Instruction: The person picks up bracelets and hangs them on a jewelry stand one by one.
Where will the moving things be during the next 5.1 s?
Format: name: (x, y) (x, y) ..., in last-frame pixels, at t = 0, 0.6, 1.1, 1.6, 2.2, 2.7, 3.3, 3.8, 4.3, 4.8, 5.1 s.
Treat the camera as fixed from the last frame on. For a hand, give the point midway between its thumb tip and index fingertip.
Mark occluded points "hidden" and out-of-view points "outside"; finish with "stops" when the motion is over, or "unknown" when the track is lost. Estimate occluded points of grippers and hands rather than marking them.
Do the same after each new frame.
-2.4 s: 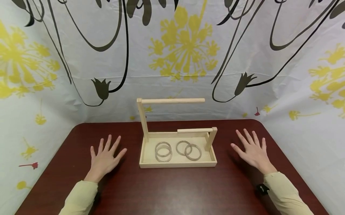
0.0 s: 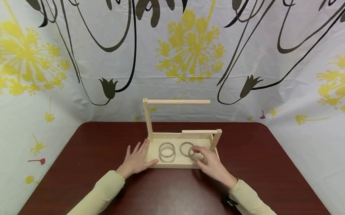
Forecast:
translucent gray bangle: (167, 154) (167, 154) (167, 154) (167, 154) (166, 153) (165, 153) (166, 153) (166, 151) (164, 149) (160, 147) (161, 142)
right hand: (196, 154) (183, 154) (172, 154) (165, 153) (166, 152) (166, 152) (166, 152) (166, 149) (163, 148) (161, 145) (162, 141)

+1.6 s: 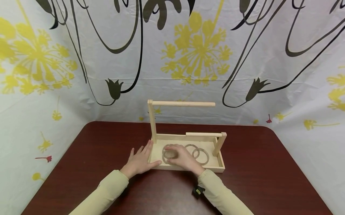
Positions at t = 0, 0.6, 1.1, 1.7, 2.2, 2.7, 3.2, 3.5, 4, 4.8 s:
translucent gray bangle: (170, 156) (170, 155) (169, 155) (169, 154) (170, 153) (168, 151) (164, 148) (165, 144) (176, 137) (189, 137)
right hand: (169, 155) (169, 154) (169, 154) (169, 153) (169, 151) (167, 149) (165, 146) (166, 143) (178, 136) (191, 136)

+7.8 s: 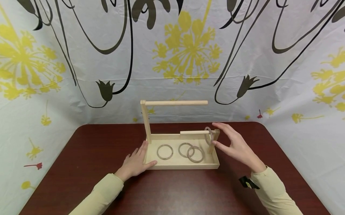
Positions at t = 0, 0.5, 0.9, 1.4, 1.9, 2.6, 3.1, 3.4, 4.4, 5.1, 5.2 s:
right hand: (216, 133) (210, 140) (205, 149) (193, 155) (187, 157) (178, 155) (172, 155) (169, 154) (164, 151) stops

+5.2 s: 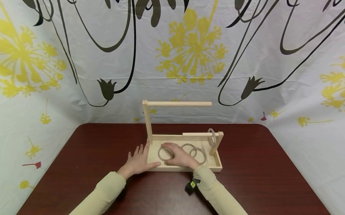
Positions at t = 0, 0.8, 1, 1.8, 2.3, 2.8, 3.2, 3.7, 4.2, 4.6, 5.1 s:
translucent gray bangle: (166, 153) (165, 154) (165, 153) (164, 154) (163, 153) (164, 153) (164, 150) (166, 149) (175, 146) (180, 143) (188, 141)
right hand: (166, 154) (164, 153) (164, 152) (166, 153) (165, 153) (165, 152) (166, 150) (169, 149) (177, 145) (183, 141) (190, 141)

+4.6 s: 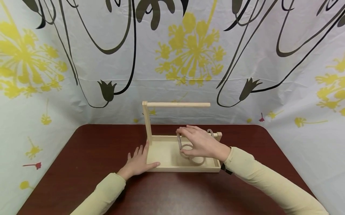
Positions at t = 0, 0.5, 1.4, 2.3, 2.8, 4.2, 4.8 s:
translucent gray bangle: (180, 143) (187, 141) (200, 139) stops
right hand: (182, 141) (189, 141) (203, 139) (206, 137) (214, 138) (202, 161) (195, 159)

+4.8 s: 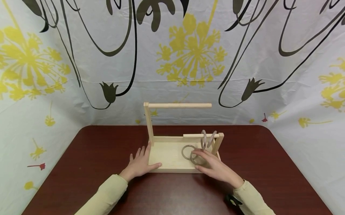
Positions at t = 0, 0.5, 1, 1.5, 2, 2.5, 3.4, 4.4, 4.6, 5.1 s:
translucent gray bangle: (198, 157) (198, 157) (196, 157) (183, 157) (179, 156) (175, 156) (172, 155) (173, 152) (174, 148) (177, 143)
translucent gray bangle: (189, 152) (189, 152) (187, 152) (174, 153) (170, 153) (167, 153) stops
right hand: (197, 160) (195, 157) (193, 157) (181, 158) (176, 156) (173, 157) (171, 153) (172, 150) (174, 147) (177, 142)

